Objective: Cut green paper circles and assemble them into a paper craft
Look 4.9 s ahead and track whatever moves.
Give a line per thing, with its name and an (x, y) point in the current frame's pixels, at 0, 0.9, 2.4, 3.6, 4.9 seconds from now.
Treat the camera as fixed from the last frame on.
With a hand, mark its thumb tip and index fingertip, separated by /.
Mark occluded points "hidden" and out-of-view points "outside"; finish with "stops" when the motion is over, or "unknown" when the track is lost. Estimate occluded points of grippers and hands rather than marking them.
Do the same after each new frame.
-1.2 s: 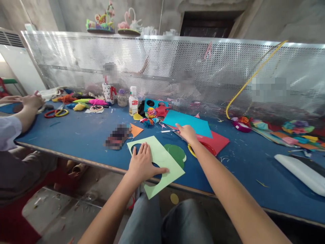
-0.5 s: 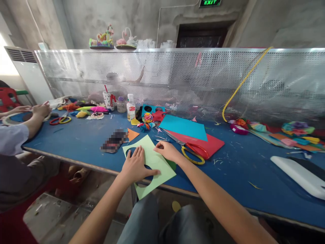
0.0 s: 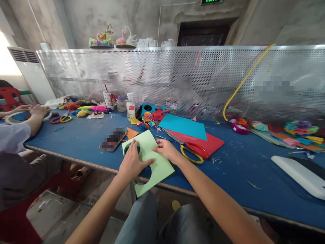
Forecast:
light green paper with circular holes: (150, 163) (158, 153) (146, 162) (146, 163) (148, 165)
dark green paper with cutouts: (163, 164) (151, 172) hidden hidden hidden
left hand: (152, 159)/(139, 142) (139, 145)/(139, 141) (126, 169)/(130, 165) (125, 176)/(124, 176) (133, 178)/(130, 178)
right hand: (152, 149)/(152, 144) (163, 139)/(163, 135) (151, 152)/(153, 146) (151, 153)/(153, 147) (155, 153)/(155, 144)

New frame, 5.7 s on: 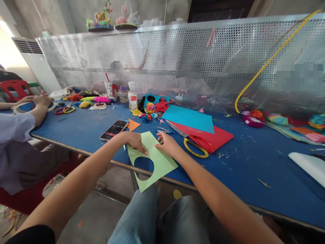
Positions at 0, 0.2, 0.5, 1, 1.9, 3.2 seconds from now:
light green paper with circular holes: (151, 159) (150, 156) (150, 144) (144, 143) (137, 154) (150, 155)
left hand: (146, 154)/(136, 149) (146, 149)/(139, 149) (145, 139)/(137, 142) (143, 136)/(129, 142) (135, 129)/(143, 119) (139, 137)/(139, 143)
right hand: (156, 145)/(156, 135) (155, 144)/(156, 135) (157, 132)/(156, 132) (156, 131)/(157, 137) (147, 141)/(147, 146) (179, 139)/(185, 139)

